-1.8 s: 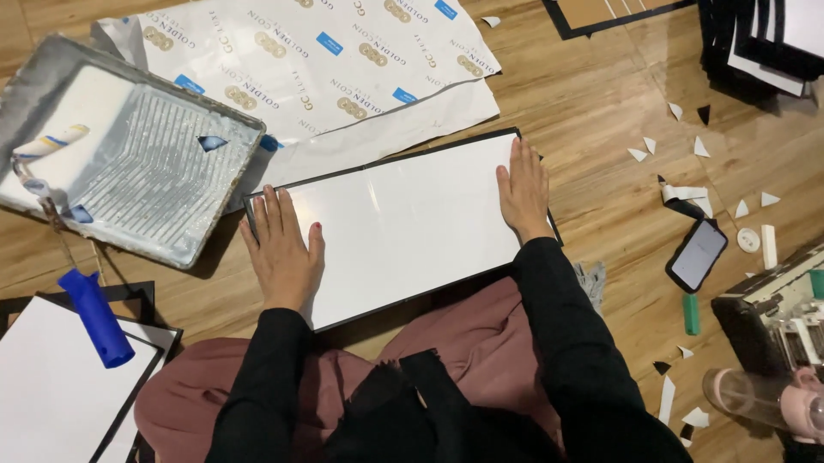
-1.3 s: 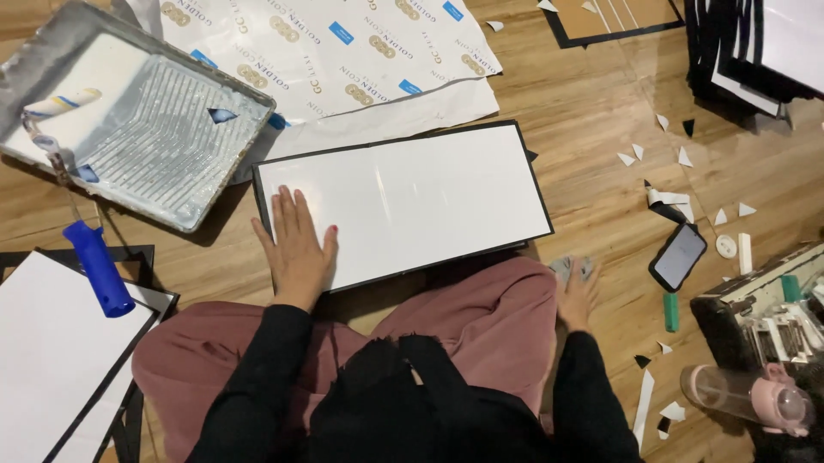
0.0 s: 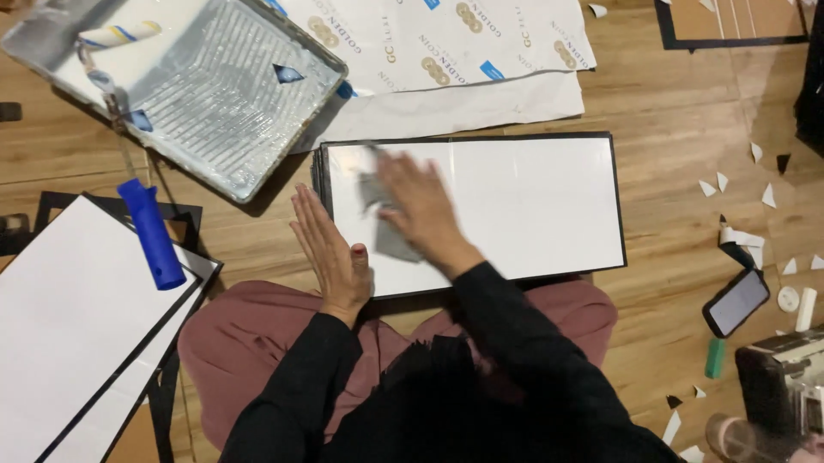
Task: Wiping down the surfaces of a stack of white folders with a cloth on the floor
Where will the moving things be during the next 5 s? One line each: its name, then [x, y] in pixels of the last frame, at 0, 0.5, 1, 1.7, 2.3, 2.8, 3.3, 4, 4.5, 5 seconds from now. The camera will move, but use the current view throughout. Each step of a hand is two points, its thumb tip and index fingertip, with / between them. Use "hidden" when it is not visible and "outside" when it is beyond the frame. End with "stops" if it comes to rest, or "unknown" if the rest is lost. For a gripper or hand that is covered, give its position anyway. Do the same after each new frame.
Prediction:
grey cloth: [390, 216] [479, 223] [524, 263] [609, 260] [633, 309] [624, 335] [641, 333] [686, 290] hidden hidden
white folder with black border: [474, 213] [474, 213] [474, 213] [467, 223] [474, 260] [483, 263] [537, 205] [658, 194] [645, 184] [612, 158]
left hand: [368, 251]/[316, 187] [337, 259]/[314, 192] [361, 234]/[326, 200] [343, 232]/[309, 206] [350, 257]/[307, 232] [366, 261]/[326, 222] [415, 276]/[396, 233] [414, 275]/[392, 228] [424, 273]/[394, 220] [355, 221]/[320, 177]
right hand: [386, 212]/[387, 163] [460, 237]/[477, 202] [511, 248]/[528, 219] [598, 237]/[629, 232] [622, 278]/[658, 275] [621, 306]/[631, 301] [650, 312]/[653, 313] [696, 285]/[711, 288] unknown

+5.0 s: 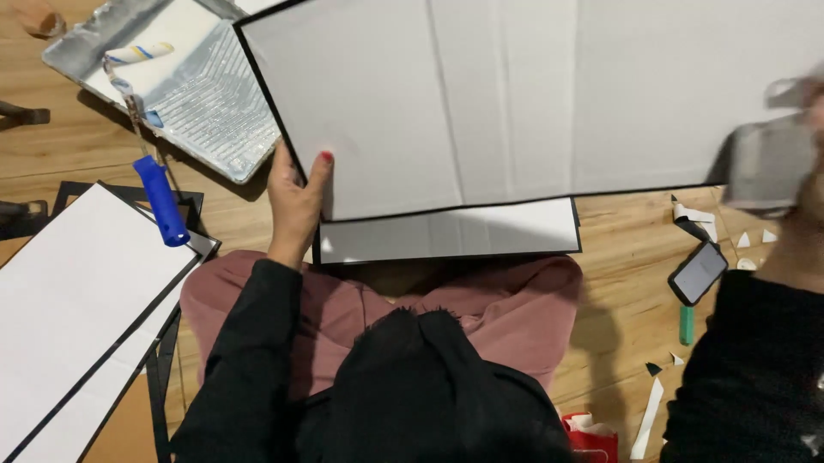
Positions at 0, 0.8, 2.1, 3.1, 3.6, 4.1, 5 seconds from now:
grey cloth: hidden [584, 279] [576, 237] [598, 191] [410, 182] [473, 155] [473, 177]
white folder with black border: [528, 96] [440, 222] [440, 192] [445, 188] stops
left hand: [339, 156]/[311, 131] [324, 250]/[297, 229] [327, 241]/[309, 256] [343, 190]/[307, 165] [387, 185]/[372, 151] [396, 175]/[369, 145] [364, 184]/[341, 135]

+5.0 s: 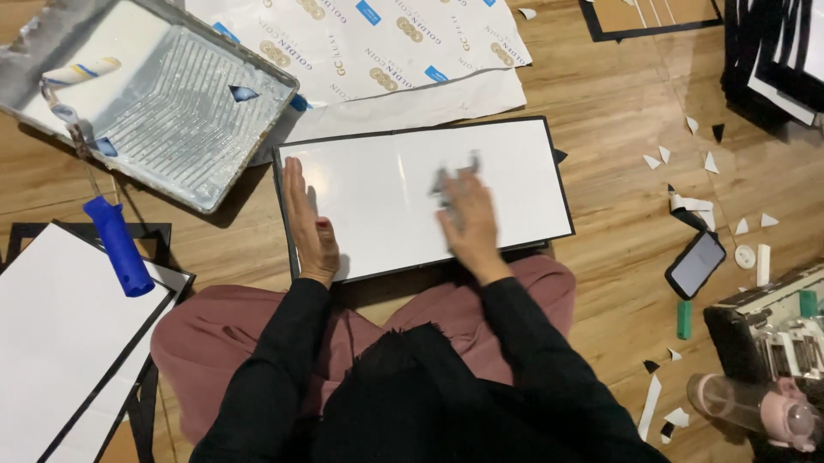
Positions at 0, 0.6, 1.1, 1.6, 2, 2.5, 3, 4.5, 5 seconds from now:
grey cloth: [452, 188] [538, 211] [553, 201] [555, 195] [554, 205] [558, 203] [423, 148] [494, 137] [396, 165]
left hand: [321, 220]/[295, 158] [309, 223]/[288, 165] [379, 245]/[352, 203] [403, 285]/[371, 239] [307, 226]/[267, 195] [294, 215]/[271, 190] [290, 215]/[280, 193] [283, 217]/[278, 197] [279, 223]/[277, 201]
right hand: [439, 211]/[449, 179] [517, 225]/[525, 195] [546, 207]/[562, 187] [545, 204]/[565, 185] [547, 213]/[568, 193] [555, 201]/[573, 181] [408, 167]/[423, 137] [472, 146]/[476, 119] [381, 199]/[387, 168]

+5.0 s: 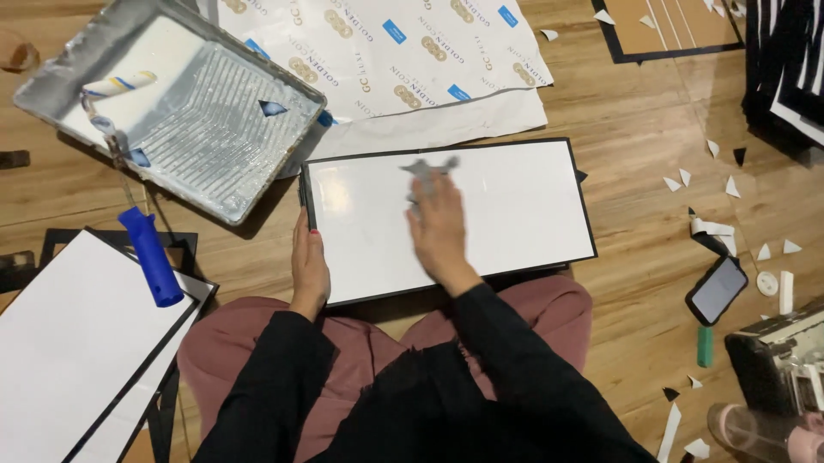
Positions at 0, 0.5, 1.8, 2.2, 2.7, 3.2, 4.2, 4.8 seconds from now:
grey cloth: [426, 177] [430, 202] [585, 241] [588, 242] [590, 238] [581, 234] [585, 238] [614, 322]
left hand: [312, 229]/[310, 208] [300, 231]/[289, 206] [323, 232]/[308, 213] [318, 230]/[313, 209] [332, 222]/[312, 203] [333, 221]/[313, 200] [342, 221]/[310, 200] [328, 230]/[310, 214]
right hand: [411, 209]/[418, 180] [424, 239]/[421, 208] [576, 249]/[592, 225] [568, 231]/[591, 226] [568, 216]/[578, 222] [569, 203]/[576, 217] [580, 209]/[584, 217] [600, 222]/[607, 225]

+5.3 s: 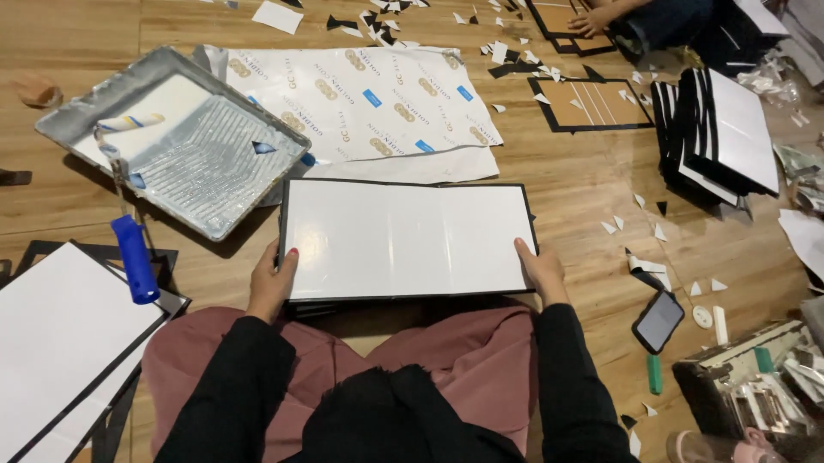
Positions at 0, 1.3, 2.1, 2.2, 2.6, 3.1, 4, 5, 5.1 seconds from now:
white folder with black border: [409, 240] [425, 247] [415, 278] [413, 280] [440, 254] [408, 244] [408, 234] stops
stack of white black-edged folders: [409, 247] [425, 236] [420, 257] [419, 258] [436, 241] [407, 249] [406, 240] stops
left hand: [296, 250]/[285, 239] [290, 246]/[259, 242] [304, 300]/[285, 293] [301, 299]/[285, 294] [322, 280]/[287, 272] [318, 242]/[283, 268] [292, 242]/[281, 253] [280, 225]/[268, 217] [265, 229]/[255, 219]
right hand: [517, 240]/[535, 249] [565, 256]/[542, 270] [579, 250]/[560, 249] [578, 252]/[559, 249] [593, 249]/[579, 249] [513, 227]/[527, 245] [478, 244]/[506, 218] [422, 310]/[410, 251] [420, 310]/[418, 250]

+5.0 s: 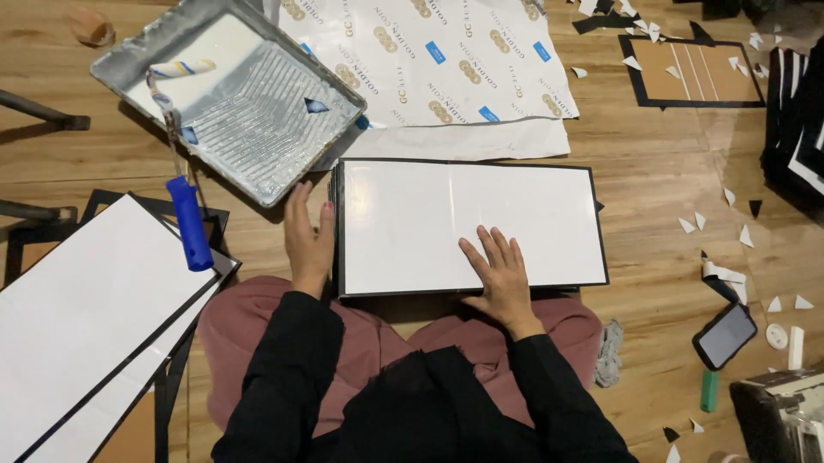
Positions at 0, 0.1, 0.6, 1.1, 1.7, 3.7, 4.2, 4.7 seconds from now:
few loose white folders: [103, 322] [103, 322] [103, 322] [103, 322] outside [218, 369] outside [151, 416]
left hand: [323, 202]/[310, 189] [307, 205]/[296, 191] [182, 260]/[154, 235] [96, 329]/[28, 324] [114, 325]/[42, 314] [178, 343]/[131, 356] [86, 414]/[57, 402] outside/[60, 445]
right hand: [462, 302]/[459, 241] [461, 302]/[467, 241] [542, 242]/[556, 219] [550, 241]/[560, 218] [572, 257]/[583, 233] [551, 250]/[566, 227] [549, 248]/[562, 228] [483, 256]/[525, 202]

